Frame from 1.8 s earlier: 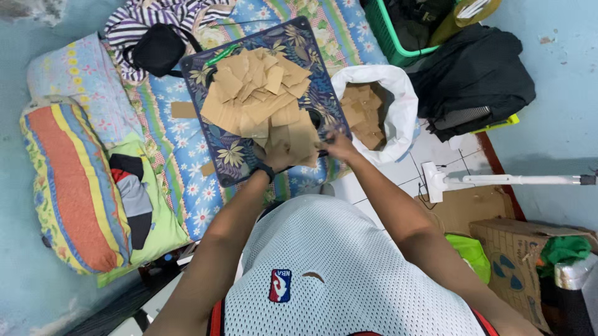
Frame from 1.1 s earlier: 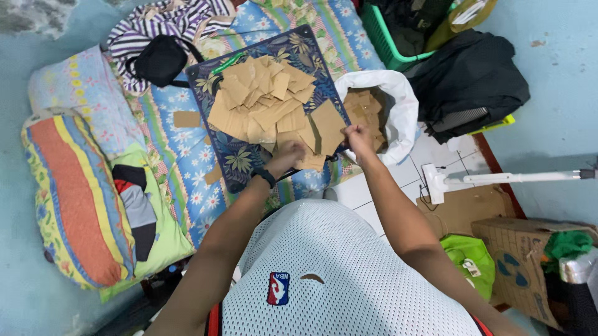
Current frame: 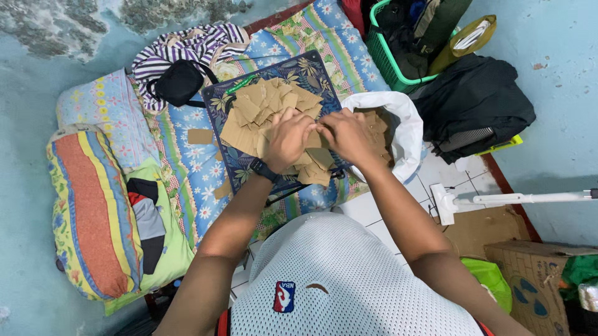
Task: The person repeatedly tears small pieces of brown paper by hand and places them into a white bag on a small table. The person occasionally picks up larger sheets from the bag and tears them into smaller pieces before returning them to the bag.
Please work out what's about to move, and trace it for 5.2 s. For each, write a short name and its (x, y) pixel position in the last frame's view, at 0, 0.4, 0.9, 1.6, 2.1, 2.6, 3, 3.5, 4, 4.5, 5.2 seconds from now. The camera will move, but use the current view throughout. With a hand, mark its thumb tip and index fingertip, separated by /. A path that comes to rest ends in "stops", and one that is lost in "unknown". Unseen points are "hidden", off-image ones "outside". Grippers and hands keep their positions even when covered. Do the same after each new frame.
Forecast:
brown cardboard piece: (314, 136) (310, 141) (318, 131) (312, 133) (309, 131) (316, 130) (318, 141) (374, 135) (423, 171) (377, 135) (321, 97)
torn brown cardboard scrap: hidden hidden hidden hidden hidden hidden (283, 120) (323, 144) (370, 128) hidden hidden
left hand: (315, 126)/(313, 126) (309, 126)/(309, 127) (309, 121)/(308, 119) (306, 122)/(303, 118) (300, 117)/(299, 115) (309, 125)/(305, 120) (287, 121)/(284, 121) (320, 139)/(320, 137) (363, 137)/(358, 133) (376, 134)/(378, 125) (322, 119)/(304, 95)
right hand: (319, 131)/(321, 127) (314, 130)/(318, 129) (319, 129)/(326, 111) (319, 132)/(324, 127) (314, 131)/(319, 120) (320, 134)/(321, 125) (325, 145)/(311, 137) (378, 132)/(380, 126) (426, 169)/(427, 162) (377, 140)/(385, 121) (331, 114)/(335, 104)

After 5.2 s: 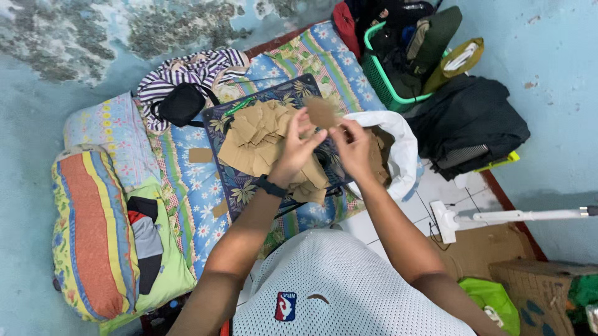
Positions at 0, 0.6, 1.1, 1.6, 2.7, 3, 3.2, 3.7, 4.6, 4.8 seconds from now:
brown cardboard piece: (320, 112) (309, 132) (375, 143) hidden hidden hidden hidden hidden hidden hidden
brown cardboard strip: hidden hidden hidden hidden (324, 166) (337, 158) (344, 139) (327, 127) (323, 138) (322, 138)
left hand: (321, 133)/(304, 110) (310, 135)/(316, 130) (331, 139)/(330, 138) (305, 159)/(305, 158) (272, 171)/(273, 172) (284, 169)/(287, 169) (306, 165)/(307, 165) (329, 140)/(332, 139) (322, 125)/(322, 126) (324, 121)/(322, 126)
right hand: (330, 129)/(334, 119) (319, 136)/(321, 137) (379, 157)/(378, 156) (365, 166)/(359, 166) (331, 182)/(337, 181) (339, 169)/(339, 169) (344, 160)/(346, 159) (337, 141)/(344, 129) (328, 131)/(335, 129) (327, 131)/(332, 132)

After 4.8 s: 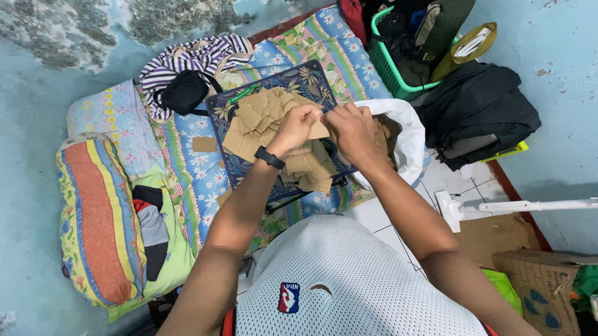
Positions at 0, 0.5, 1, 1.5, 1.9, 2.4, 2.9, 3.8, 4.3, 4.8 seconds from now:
brown cardboard strip: (319, 129) (315, 123) (315, 125) (322, 137) (357, 147) (392, 138) (364, 129) (324, 118) (345, 121) (385, 130)
torn brown cardboard scrap: hidden hidden hidden (299, 118) (320, 131) (361, 137) hidden hidden hidden hidden
left hand: (321, 110)/(319, 116) (318, 120)/(281, 81) (319, 121)/(320, 117) (303, 113)/(301, 111) (317, 126)/(320, 123) (358, 135)/(363, 133) (299, 143)/(305, 135) (314, 119)/(318, 115) (341, 125)/(342, 121) (356, 127)/(356, 120)
right hand: (324, 121)/(328, 122) (327, 126)/(330, 122) (325, 131)/(331, 129) (325, 139)/(322, 135) (357, 150)/(359, 142) (395, 145)/(393, 137) (370, 133)/(365, 122) (335, 128)/(331, 119) (348, 134)/(350, 123) (385, 142)/(385, 139)

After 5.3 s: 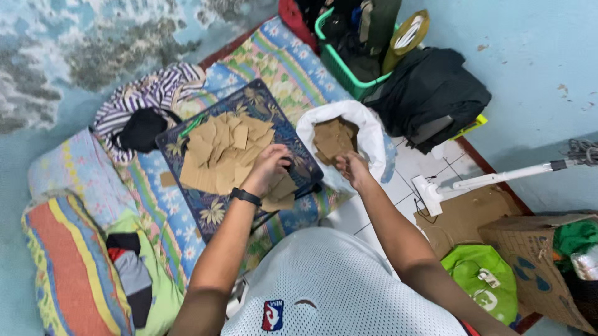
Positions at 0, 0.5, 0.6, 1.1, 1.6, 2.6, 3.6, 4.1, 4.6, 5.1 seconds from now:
white plastic sack: (341, 142) (341, 142) (341, 142) (341, 142) (341, 142) (341, 142) (347, 141) (356, 130) (350, 137) (357, 121)
small brown cardboard rectangle: hidden hidden hidden (259, 164) (277, 142) (311, 137) hidden hidden hidden hidden
left hand: (283, 153)/(285, 151) (252, 176)/(251, 174) (253, 174)/(246, 170) (256, 173)/(257, 167) (272, 146)/(277, 140) (305, 140)/(307, 136) (318, 153)/(318, 154) (351, 144)/(346, 141) (338, 144)/(336, 145) (338, 148)/(335, 150)
right hand: (346, 156)/(343, 153) (311, 134)/(305, 131) (305, 132)/(298, 129) (317, 142)/(311, 138) (283, 143)/(284, 147) (322, 140)/(318, 147) (362, 166)/(368, 159) (373, 162)/(399, 165) (369, 160)/(378, 174) (384, 143)/(381, 149)

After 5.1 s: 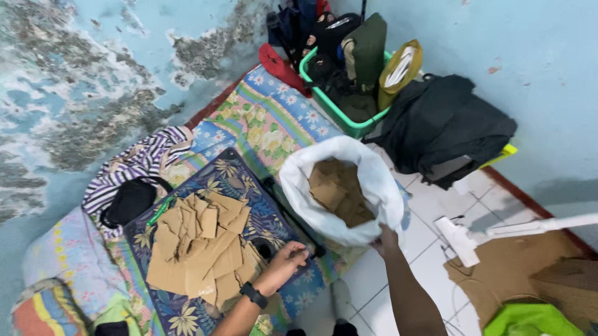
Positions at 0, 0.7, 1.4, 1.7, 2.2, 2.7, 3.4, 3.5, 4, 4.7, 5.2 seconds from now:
white plastic sack: (341, 190) (354, 206) (267, 210) (275, 227) (277, 222) (265, 213) (259, 245) (258, 247) (263, 238) (254, 233) (275, 219)
large brown cardboard rectangle: hidden hidden hidden hidden hidden hidden hidden hidden (179, 275) (179, 236) (207, 239)
left hand: (305, 253)/(306, 251) (310, 222)/(316, 218) (207, 271)/(201, 238) (215, 260)/(213, 241) (203, 261)/(208, 249) (200, 283)/(194, 273) (201, 281)/(203, 274) (196, 284)/(197, 274) (168, 282)/(166, 283) (169, 261)/(176, 259) (204, 258)/(205, 254)
right hand: (377, 217)/(375, 223) (403, 247)/(386, 233) (324, 276)/(342, 269) (250, 271)/(259, 243) (317, 252)/(325, 242) (310, 232)/(312, 214) (309, 275)/(294, 258) (308, 275)/(295, 256) (308, 264)/(302, 245) (292, 259)/(282, 240) (316, 250)/(300, 227)

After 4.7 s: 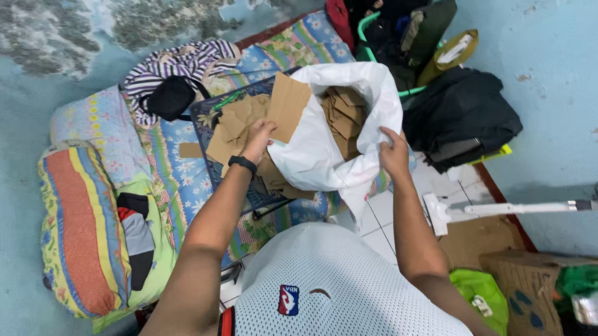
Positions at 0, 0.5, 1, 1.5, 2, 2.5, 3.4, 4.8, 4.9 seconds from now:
white plastic sack: (338, 128) (353, 125) (367, 124) (377, 134) (378, 170) (383, 158) (377, 164) (388, 144) (391, 135)
large brown cardboard rectangle: (287, 106) (294, 123) (328, 129) (339, 128) (334, 130) (341, 120) (332, 118) (376, 143) (374, 137)
left hand: (273, 123)/(275, 125) (288, 137)/(287, 135) (316, 139)/(316, 139) (325, 142)/(324, 145) (324, 146)/(325, 146) (331, 136)/(333, 137) (323, 135)/(324, 133) (370, 154)/(369, 154) (367, 147)/(366, 146)
right hand: (384, 143)/(381, 128) (404, 142)/(400, 121) (424, 142)/(417, 123) (409, 159)/(410, 140) (375, 186)/(390, 181) (406, 139)/(404, 133) (371, 165)/(374, 158) (414, 107)/(411, 114) (424, 99)/(416, 104)

